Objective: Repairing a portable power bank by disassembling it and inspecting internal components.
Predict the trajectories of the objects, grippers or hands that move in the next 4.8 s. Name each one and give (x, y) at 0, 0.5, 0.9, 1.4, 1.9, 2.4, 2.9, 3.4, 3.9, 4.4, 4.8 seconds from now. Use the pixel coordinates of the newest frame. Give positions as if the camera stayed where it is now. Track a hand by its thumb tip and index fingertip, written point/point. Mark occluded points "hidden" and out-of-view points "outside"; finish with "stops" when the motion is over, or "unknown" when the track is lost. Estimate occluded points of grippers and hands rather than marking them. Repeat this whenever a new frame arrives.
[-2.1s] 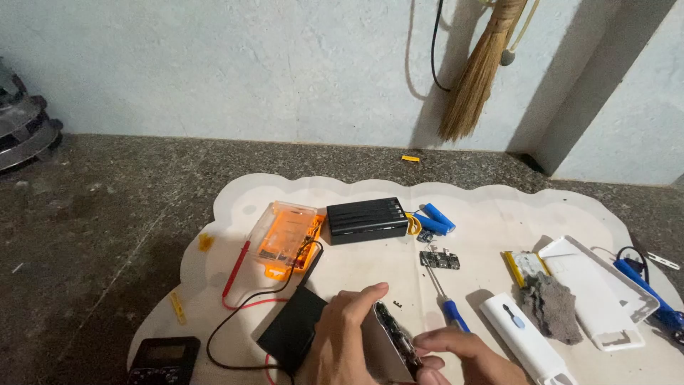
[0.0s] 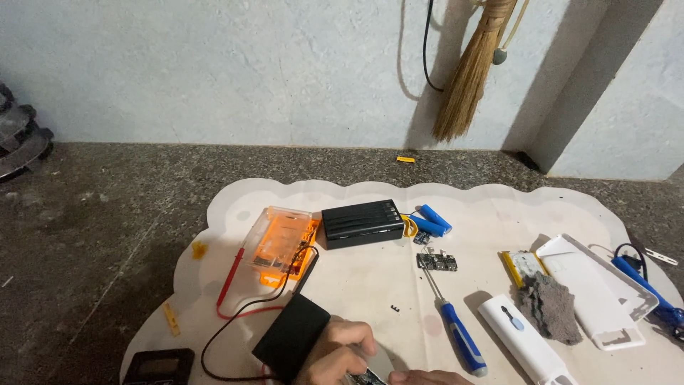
silver power bank casing: (370, 369) (368, 373) (374, 364) (382, 358) (418, 367) (422, 372) (426, 377) (417, 369) (408, 355) (413, 362) (421, 369)
blue-green circuit board: hidden hidden (385, 371) (468, 343) (467, 367) (478, 375) (542, 296) (494, 309) (462, 323) (494, 322) (479, 332)
left hand: (374, 366)/(354, 375) (379, 358)/(359, 369) (389, 351)/(376, 310) (431, 369)/(378, 312) (439, 376)/(433, 340) (444, 377)/(452, 371) (430, 367)/(436, 354) (427, 374)/(425, 346) (416, 364)/(413, 334) (428, 369)/(414, 341) (422, 366)/(420, 351)

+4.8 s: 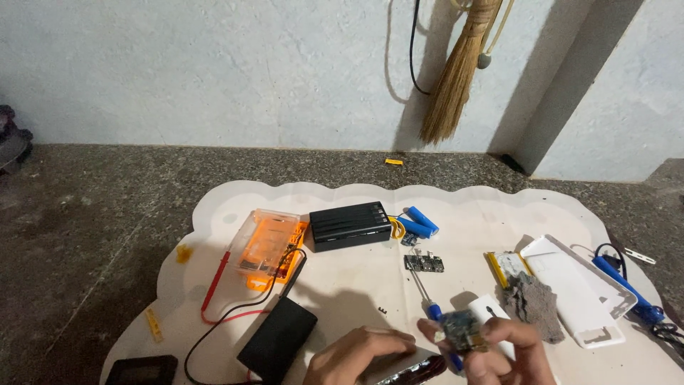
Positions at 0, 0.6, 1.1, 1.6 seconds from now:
silver power bank casing: (406, 369) (389, 370) (388, 370) hidden
blue-green circuit board: (463, 332) (437, 356) (445, 360) (419, 373)
left hand: (407, 366)/(405, 351) (407, 359)/(407, 356) (408, 363)/(407, 356) (401, 349)/(423, 343)
right hand: (475, 352)/(486, 337) (452, 366)/(468, 351) (465, 355)/(475, 371) (472, 368)/(472, 368)

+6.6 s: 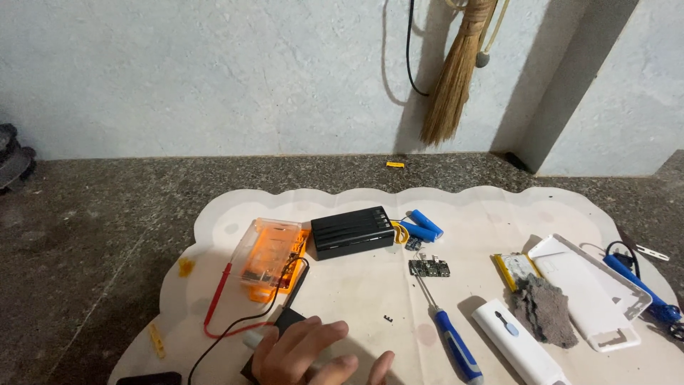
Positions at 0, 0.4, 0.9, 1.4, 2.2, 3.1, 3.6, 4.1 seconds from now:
silver power bank casing: (280, 355) (330, 367) outside (426, 384) stops
blue-green circuit board: hidden (463, 316) (456, 310) (454, 308) (465, 301) (468, 299) (465, 299) (461, 300)
left hand: (389, 363)/(350, 358) (336, 349)/(347, 345) outside/(431, 374) outside (435, 381)/(447, 371) outside/(450, 372) (436, 383)/(449, 371) (437, 380)/(447, 372)

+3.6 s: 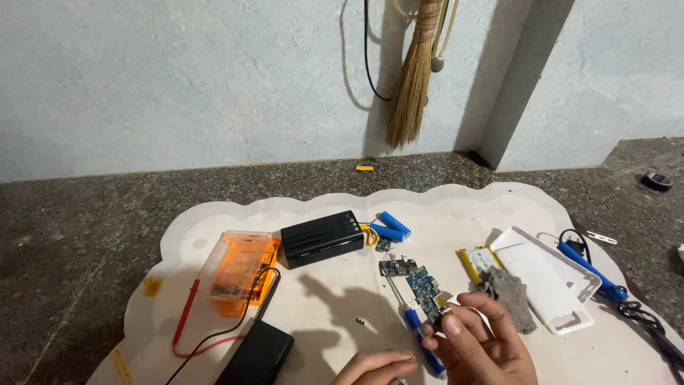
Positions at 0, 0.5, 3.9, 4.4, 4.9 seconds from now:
silver power bank casing: (398, 382) (398, 381) outside (310, 384) (313, 379)
blue-green circuit board: (427, 295) (424, 297) hidden hidden (340, 380)
left hand: (403, 381)/(414, 367) (404, 377)/(413, 369) (323, 355)/(317, 357) (336, 362)/(308, 357) (328, 353)/(317, 355)

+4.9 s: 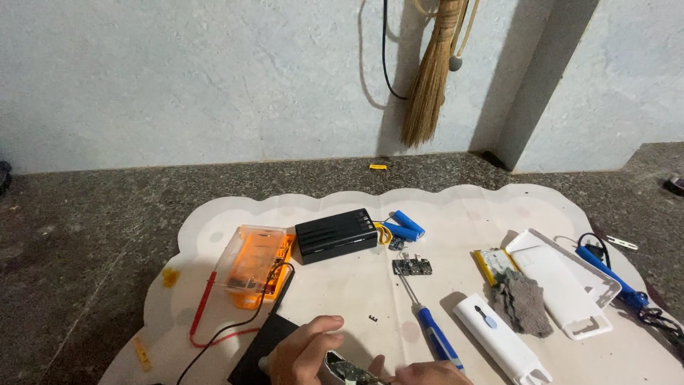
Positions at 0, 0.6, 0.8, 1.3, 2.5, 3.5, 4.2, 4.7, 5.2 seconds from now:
silver power bank casing: (331, 369) (332, 366) (339, 362) (329, 360) (323, 359) (338, 366) (354, 371) (351, 381) (350, 368)
blue-green circuit board: (354, 373) (422, 318) (432, 310) (414, 320) (388, 360) (402, 370) (424, 384) (439, 364) (455, 342)
left hand: (346, 345)/(335, 345) (337, 330)/(339, 341) (371, 372)/(334, 300) (378, 370)/(355, 355) (376, 365)/(359, 362) (385, 383)/(375, 374) outside outside (367, 361)/(368, 322)
right hand: outside (451, 350)/(438, 324) (456, 319)/(431, 305) (443, 342)/(442, 328) (414, 383)/(412, 350) (411, 379)/(397, 358) outside unknown

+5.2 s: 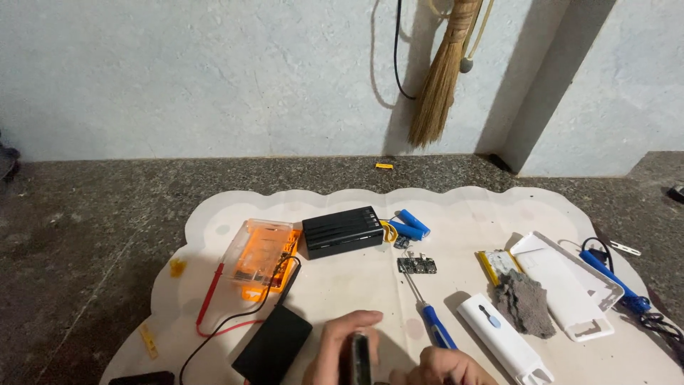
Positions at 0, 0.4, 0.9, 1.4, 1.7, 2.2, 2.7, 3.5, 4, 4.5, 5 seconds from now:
silver power bank casing: (358, 359) (366, 340) (343, 349) (332, 346) (338, 349) (344, 347) (356, 352) (370, 359) (370, 361) (371, 364) (371, 368)
blue-green circuit board: (463, 338) (476, 321) (516, 329) outside outside outside outside (406, 382) (405, 380) (398, 375) (397, 372)
left hand: (376, 353)/(376, 315) (391, 376)/(360, 316) (371, 355)/(345, 314) (371, 341)/(340, 318) (372, 346)/(349, 318) (368, 352)/(359, 322) (370, 359)/(370, 325) (405, 375)/(385, 331) (399, 383)/(384, 329) (389, 384)/(376, 323) outside/(372, 315)
right hand: (446, 380)/(442, 376) (497, 325)/(472, 303) (504, 360)/(527, 328) outside/(477, 383) outside outside outside outside outside outside/(431, 383) outside

